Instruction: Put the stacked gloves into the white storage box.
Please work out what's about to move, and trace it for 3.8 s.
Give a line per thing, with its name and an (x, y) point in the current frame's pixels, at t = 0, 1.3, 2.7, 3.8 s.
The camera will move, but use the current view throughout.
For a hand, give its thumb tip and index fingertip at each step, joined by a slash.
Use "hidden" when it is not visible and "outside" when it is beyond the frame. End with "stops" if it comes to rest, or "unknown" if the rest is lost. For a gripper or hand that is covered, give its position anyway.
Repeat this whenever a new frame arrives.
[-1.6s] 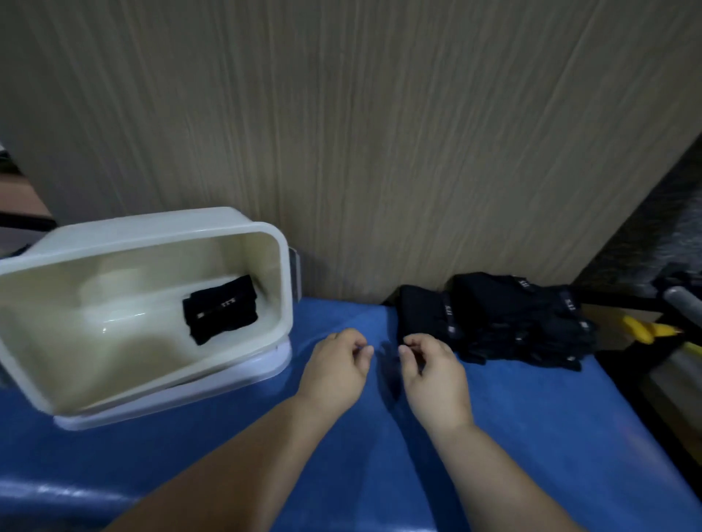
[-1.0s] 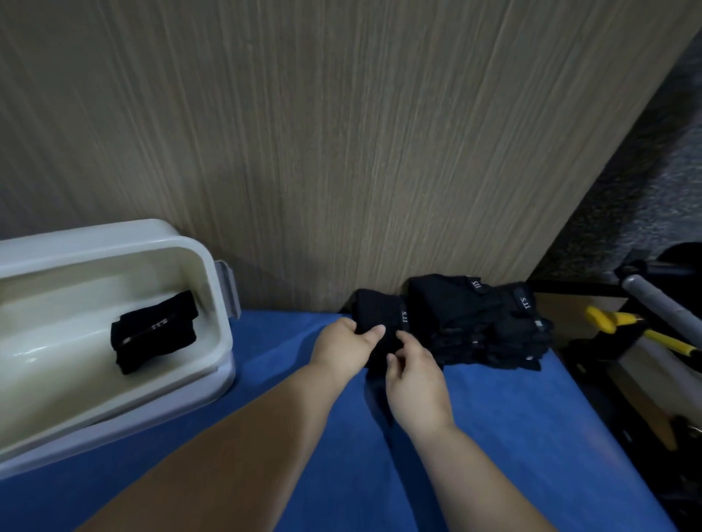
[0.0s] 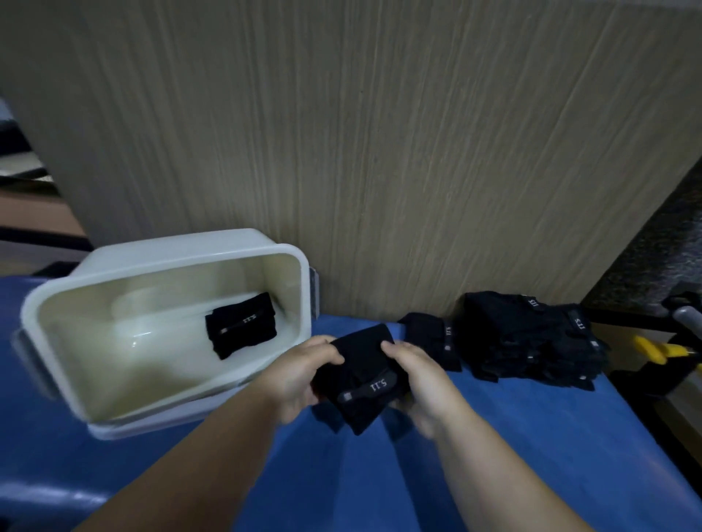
black 5.11 glove: (363, 376) (182, 339) (160, 346) (160, 346)
left hand: (338, 362)/(348, 355) (144, 340)/(131, 330) (212, 331)/(207, 314) (371, 363)/(367, 355)
right hand: (378, 344)/(376, 348) (204, 321)/(212, 314) (234, 343)/(230, 313) (430, 381)/(426, 344)

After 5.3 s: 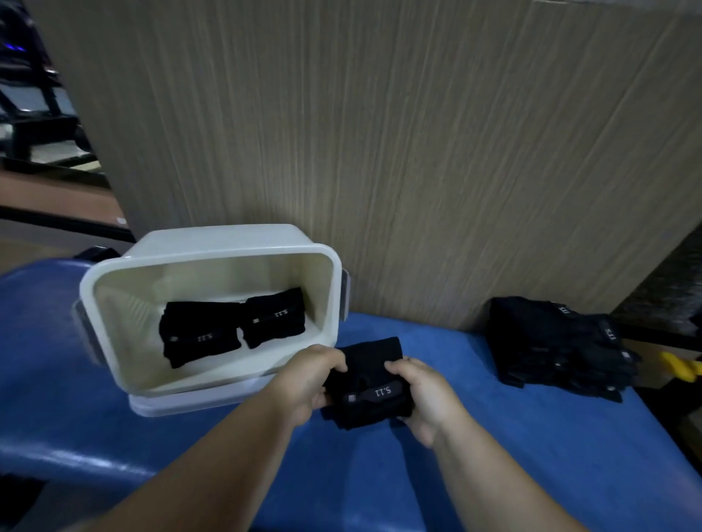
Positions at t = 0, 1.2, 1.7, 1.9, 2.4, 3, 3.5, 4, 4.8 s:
black 5.11 glove: (367, 382) (261, 300) (270, 299) (265, 299) (273, 301) stops
left hand: (343, 369)/(352, 362) (237, 298)/(237, 292) (259, 303)/(252, 294) (259, 301)/(253, 286) (256, 300)/(259, 281) (256, 297)/(256, 280) (315, 331)/(316, 337) (462, 347)/(456, 359) (543, 317)/(523, 330)
right hand: (383, 365)/(383, 365) (273, 295)/(305, 262) (279, 314)/(291, 280) (279, 308)/(279, 275) (276, 310)/(280, 284) (281, 305)/(279, 275) (350, 331)/(346, 332) (497, 354)/(492, 349) (554, 350)/(555, 334)

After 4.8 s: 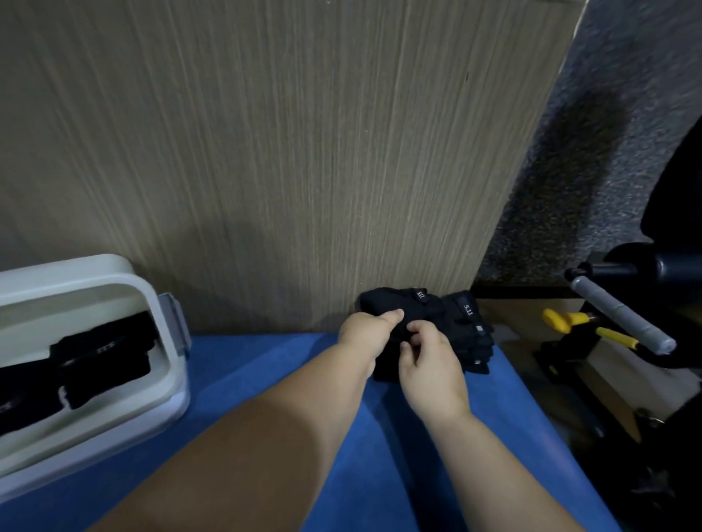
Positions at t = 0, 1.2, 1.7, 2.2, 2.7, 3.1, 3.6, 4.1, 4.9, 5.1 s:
black 5.11 glove: (397, 309) (214, 396) (85, 392) (25, 372) (19, 380) (7, 385) stops
left hand: (399, 307)/(388, 323) (175, 376)/(197, 362) (14, 388)/outside outside outside outside (35, 362)/(43, 331) (34, 371)/(40, 343) (21, 374)/(33, 367) (61, 394)/(64, 400)
right hand: (405, 340)/(409, 322) (205, 366)/(206, 360) (80, 359)/(107, 351) (25, 334)/(42, 339) (7, 370)/(24, 358) (3, 380)/(21, 352) (67, 361)/(82, 327) (82, 365)/(99, 330) (57, 359)/(68, 330) (92, 382)/(96, 364)

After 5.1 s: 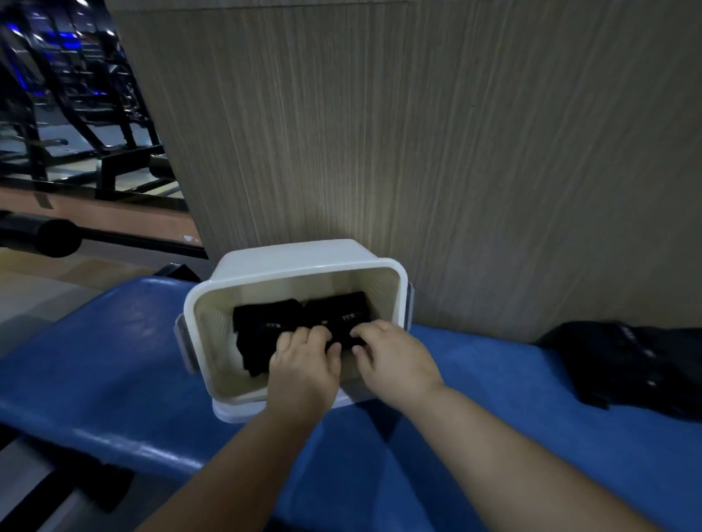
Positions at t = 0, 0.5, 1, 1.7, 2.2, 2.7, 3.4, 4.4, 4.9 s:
black 5.11 glove: (607, 353) (607, 353) (607, 353) (606, 337) (552, 379) (440, 381) (338, 325) (332, 306) (332, 314)
left hand: (335, 346)/(326, 351) (486, 379)/(473, 389) (594, 360)/(585, 376) (609, 334)/(602, 336) (535, 365)/(543, 357) (430, 363)/(421, 358) (305, 317)/(298, 319) (318, 304)/(311, 292) (320, 307)/(311, 291)
right hand: (356, 342)/(350, 327) (525, 384)/(517, 368) (633, 405)/(642, 360) (664, 386)/(668, 354) (638, 351)/(587, 371) (457, 368)/(453, 363) (352, 319)/(348, 315) (335, 308)/(347, 280) (343, 323)/(337, 291)

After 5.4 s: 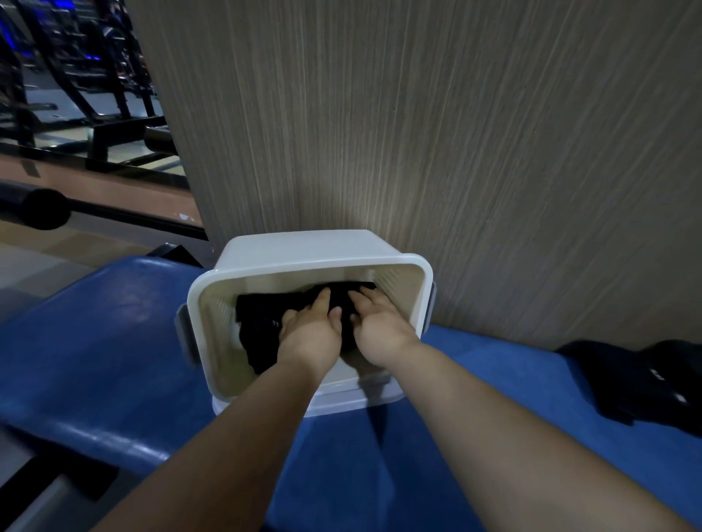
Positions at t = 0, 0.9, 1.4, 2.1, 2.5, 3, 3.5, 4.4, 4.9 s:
black 5.11 glove: (621, 378) (621, 378) (621, 378) (621, 378) (637, 366) (594, 352) (495, 395) (315, 309) (289, 308)
left hand: (334, 302)/(323, 282) (387, 351)/(371, 338) (551, 403)/(533, 401) (632, 379)/(597, 386) (647, 381)/(609, 369) (569, 354)/(567, 344) (468, 373)/(477, 368) (291, 308)/(285, 286) (263, 297)/(251, 280)
right hand: (353, 311)/(353, 287) (434, 353)/(421, 340) (632, 413)/(625, 387) (661, 429)/(649, 386) (666, 425)/(661, 381) (687, 409)/(696, 392) (518, 386)/(502, 387) (333, 295)/(329, 294) (293, 310)/(311, 280)

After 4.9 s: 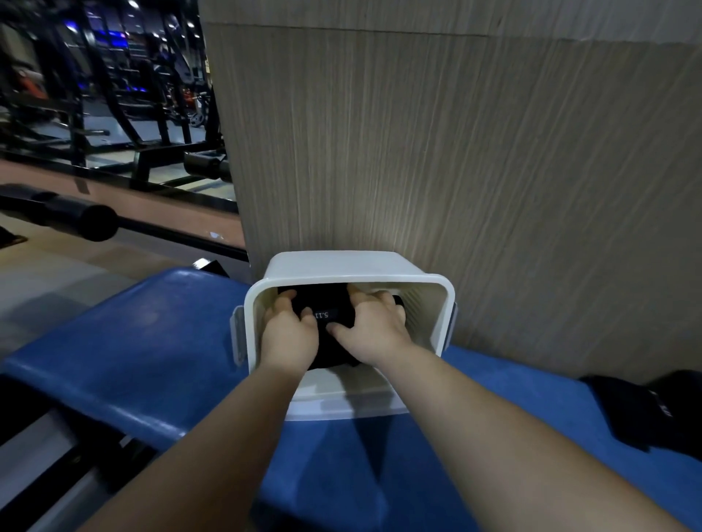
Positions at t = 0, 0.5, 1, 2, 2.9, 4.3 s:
black 5.11 glove: (633, 411) (633, 411) (633, 411) (633, 411) (633, 411) (532, 432)
left hand: (303, 307)/(291, 291) (317, 319)/(303, 294) (329, 315)/(327, 296) (376, 332)/(376, 333) (626, 414)/(610, 422) (511, 402)/(520, 397)
right hand: (329, 319)/(344, 294) (339, 325)/(342, 297) (352, 319)/(362, 294) (407, 326)/(404, 330) (673, 445)/(664, 425) (552, 411)/(532, 409)

